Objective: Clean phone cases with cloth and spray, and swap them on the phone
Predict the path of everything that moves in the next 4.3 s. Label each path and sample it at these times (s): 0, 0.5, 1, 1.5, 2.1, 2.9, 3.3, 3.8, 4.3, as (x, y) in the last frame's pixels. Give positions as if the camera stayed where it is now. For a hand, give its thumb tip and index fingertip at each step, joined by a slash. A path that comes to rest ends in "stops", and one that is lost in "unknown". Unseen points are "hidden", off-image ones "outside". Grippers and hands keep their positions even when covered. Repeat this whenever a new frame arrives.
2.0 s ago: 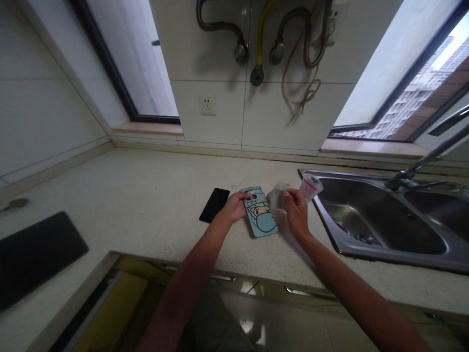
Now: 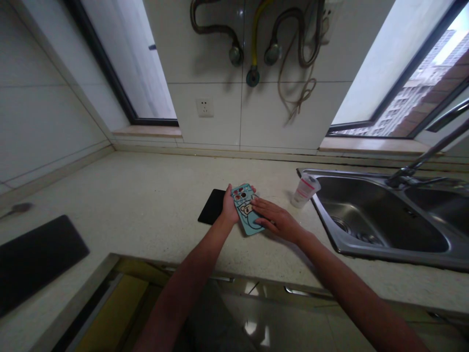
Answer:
teal cartoon phone case: (248, 210) (243, 208) (236, 203) (235, 204) (243, 212) (245, 210) (250, 201) (249, 204) (252, 216)
small grey cleaning cloth: (253, 202) hidden hidden hidden (250, 212) (244, 210) (273, 207) (273, 210) (278, 202)
left hand: (232, 185)/(248, 185) (229, 185)/(241, 185) (219, 186)/(230, 186) (220, 185)/(233, 186) (235, 185)/(249, 189) (233, 184)/(248, 188) (249, 188)/(244, 187) (244, 190)/(239, 185) (250, 198)/(248, 191)
right hand: (258, 222)/(249, 208) (256, 217)/(249, 202) (259, 216)/(252, 207) (253, 227)/(246, 220) (254, 223)/(249, 204) (248, 244)/(241, 214) (269, 209)/(262, 198) (270, 207)/(266, 207) (278, 198)/(275, 197)

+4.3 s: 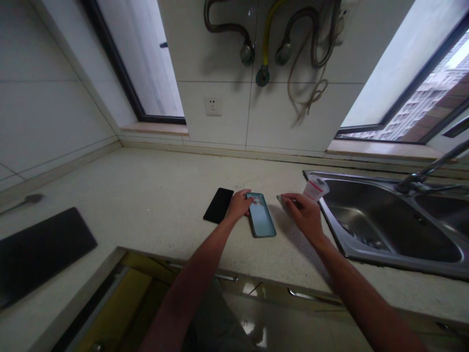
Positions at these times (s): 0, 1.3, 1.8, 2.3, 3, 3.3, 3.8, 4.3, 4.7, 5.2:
teal cartoon phone case: (261, 215) (269, 221) stops
white smartphone with black screen: (218, 205) (223, 202) (235, 201) (243, 209) (239, 205) (240, 206) stops
small grey cleaning cloth: (284, 202) (277, 217) (278, 220) (268, 199) (235, 219) (243, 220) (241, 202) (235, 198) (244, 199) (248, 190)
left hand: (255, 198)/(253, 191) (232, 199)/(217, 193) (223, 183)/(240, 190) (230, 187)/(248, 192) (220, 188)/(242, 188) (224, 187)/(246, 190) (229, 188)/(249, 190) (226, 187)/(244, 192) (228, 186)/(247, 187) (234, 187)/(251, 191)
right hand: (285, 199)/(281, 198) (280, 199)/(278, 203) (274, 205)/(271, 205) (274, 185)/(274, 191) (238, 236)/(229, 233) (252, 228)/(239, 225) (245, 206)/(239, 197) (235, 208)/(224, 202) (247, 209)/(241, 199) (248, 195)/(249, 184)

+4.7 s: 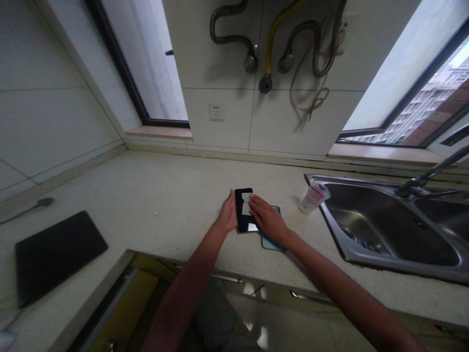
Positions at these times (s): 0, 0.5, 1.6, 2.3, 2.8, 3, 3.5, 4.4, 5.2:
teal cartoon phone case: (272, 233) (272, 233) (272, 233) (272, 233) (272, 233) (272, 233) (272, 233) (272, 233) (258, 222)
small grey cleaning cloth: (248, 203) (252, 194) (251, 197) (234, 222) (250, 209) (248, 203) (234, 201) (289, 213) (292, 212)
right hand: (251, 212)/(245, 203) (252, 199)/(252, 188) (255, 209)/(250, 194) (239, 245)/(230, 227) (251, 225)/(248, 206) (247, 218)/(248, 196) (233, 221)/(226, 205) (286, 208)/(288, 208) (259, 204)/(260, 208)

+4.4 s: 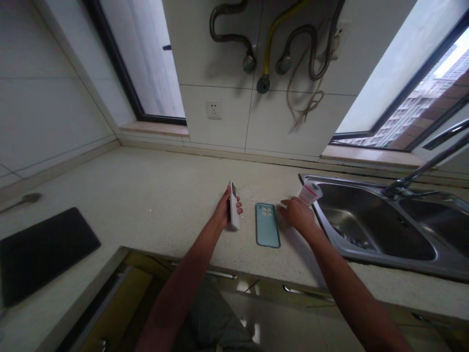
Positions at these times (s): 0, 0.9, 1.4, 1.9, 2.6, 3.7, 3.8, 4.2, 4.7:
teal cartoon phone case: (267, 225) (254, 218) (253, 216) (244, 213) (241, 207) (242, 209) (243, 209) (242, 211) (240, 214)
white smartphone with black screen: (234, 206) (240, 213) (243, 214) (243, 213) (239, 206) (242, 207) (242, 207) (241, 210) (239, 212)
left hand: (231, 185)/(236, 194) (243, 198)/(237, 192) (245, 198)/(238, 194) unknown
right hand: (281, 206)/(282, 206) (255, 202)/(256, 206) (254, 205)/(252, 201) (251, 208)/(250, 200) (243, 228)/(241, 215) (244, 220)/(250, 226) (244, 219)/(251, 226) (244, 217)/(251, 227) (244, 218)/(246, 225)

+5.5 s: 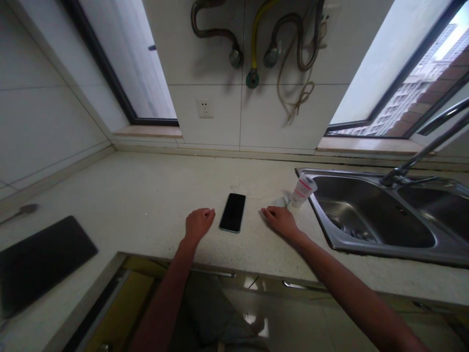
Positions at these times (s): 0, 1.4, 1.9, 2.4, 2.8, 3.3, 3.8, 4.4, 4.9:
teal cartoon phone case: (233, 214) (236, 213) (236, 213) (230, 202) (236, 208) (237, 208) (231, 205) stops
white smartphone with black screen: (233, 212) (236, 211) (236, 211) (228, 201) (235, 207) (236, 207) (231, 204) (230, 201) (227, 202)
left hand: (212, 210)/(209, 221) (244, 212)/(228, 200) (242, 212)/(227, 202) (232, 200)/(223, 192) (243, 209)/(230, 192) (243, 211)/(229, 191) (240, 204)/(225, 190) (236, 197)/(230, 193) (232, 195)/(223, 193)
right hand: (263, 208)/(269, 220) (260, 214)/(265, 220) (261, 213)/(265, 220) (261, 213)/(265, 220) (261, 214)/(266, 220) (261, 214)/(266, 220) (261, 214)/(266, 221) (261, 211)/(265, 220) (235, 220)/(236, 220)

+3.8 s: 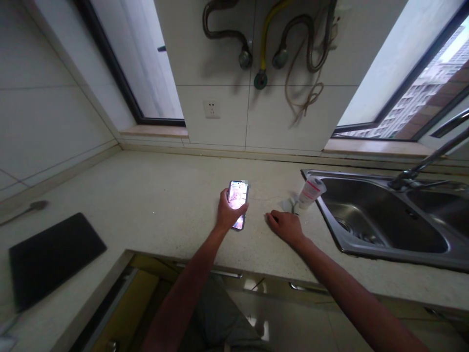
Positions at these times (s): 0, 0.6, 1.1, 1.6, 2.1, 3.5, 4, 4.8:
left hand: (247, 204)/(231, 190) (244, 197)/(236, 193) (239, 194)/(229, 193) (237, 190)/(233, 191) (234, 189)/(234, 194) (252, 206)/(236, 188) (253, 207)/(237, 188) (254, 211)/(237, 187)
right hand: (267, 215)/(272, 222) (267, 212)/(271, 221) (242, 220)/(242, 221) (246, 225)/(242, 215) (247, 227)/(242, 216) (251, 219)/(247, 213) (252, 212)/(248, 209) (253, 207)/(247, 202)

